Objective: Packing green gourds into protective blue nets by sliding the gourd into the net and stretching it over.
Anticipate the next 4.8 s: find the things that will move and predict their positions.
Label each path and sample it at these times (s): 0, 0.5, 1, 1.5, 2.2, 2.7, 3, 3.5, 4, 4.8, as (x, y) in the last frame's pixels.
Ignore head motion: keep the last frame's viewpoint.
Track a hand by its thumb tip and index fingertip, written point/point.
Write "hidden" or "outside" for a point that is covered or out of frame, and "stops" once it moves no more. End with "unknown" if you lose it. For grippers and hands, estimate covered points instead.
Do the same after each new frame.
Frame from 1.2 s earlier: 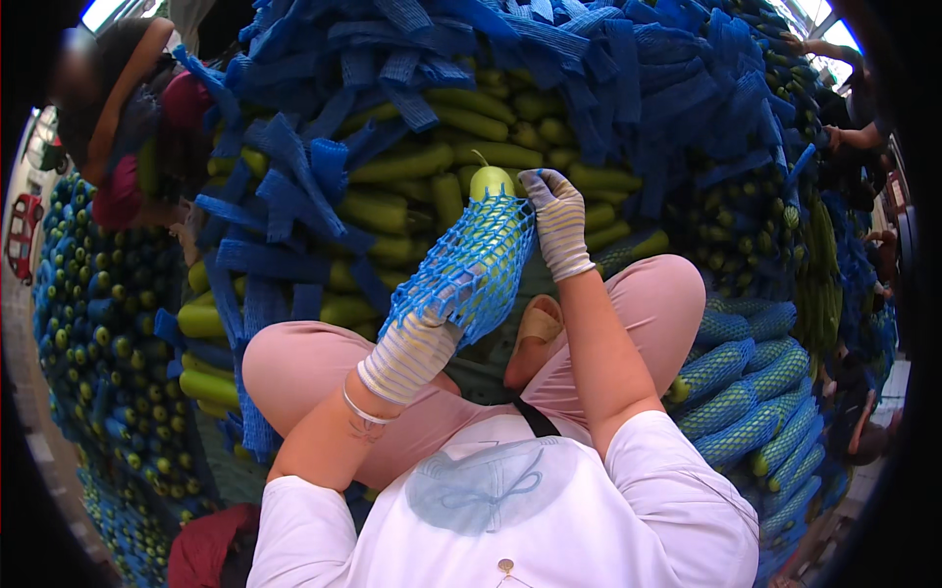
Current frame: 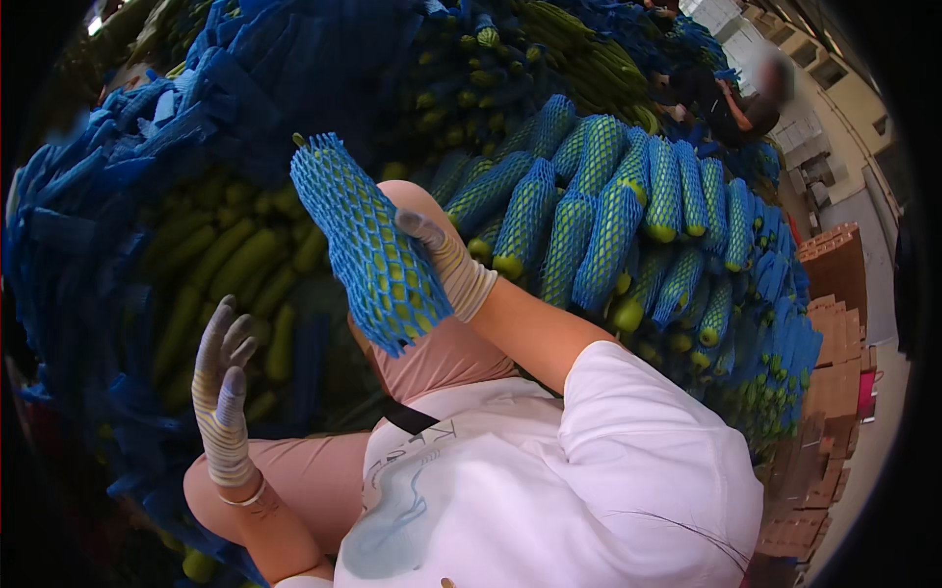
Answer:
green gourd: (368, 243) (714, 161) (704, 186) stops
blue foam net sleeve: (371, 247) (714, 161) (704, 186) stops
blue foam net sleeve: (306, 379) (306, 379) (306, 379) (306, 379) (322, 376) (286, 371) (231, 348) (237, 358) (253, 366) (245, 301)
left hand: (234, 372)/(226, 310) (222, 330)/(214, 300) (237, 339)/(221, 304) (224, 334)/(195, 300) (188, 374)/(159, 354) (199, 381)/(176, 356) (245, 370)/(229, 338) (241, 372)/(240, 363) (263, 382)/(253, 356) (261, 333)/(228, 298)
right hand: (406, 210)/(351, 225) (702, 165)/(733, 145) (687, 188)/(715, 170) (378, 209)/(352, 170) (340, 384)/(314, 354) (293, 363)/(295, 361) (248, 341)/(245, 337) (255, 340)/(257, 327) (266, 368)/(262, 354) (223, 284)/(221, 278)

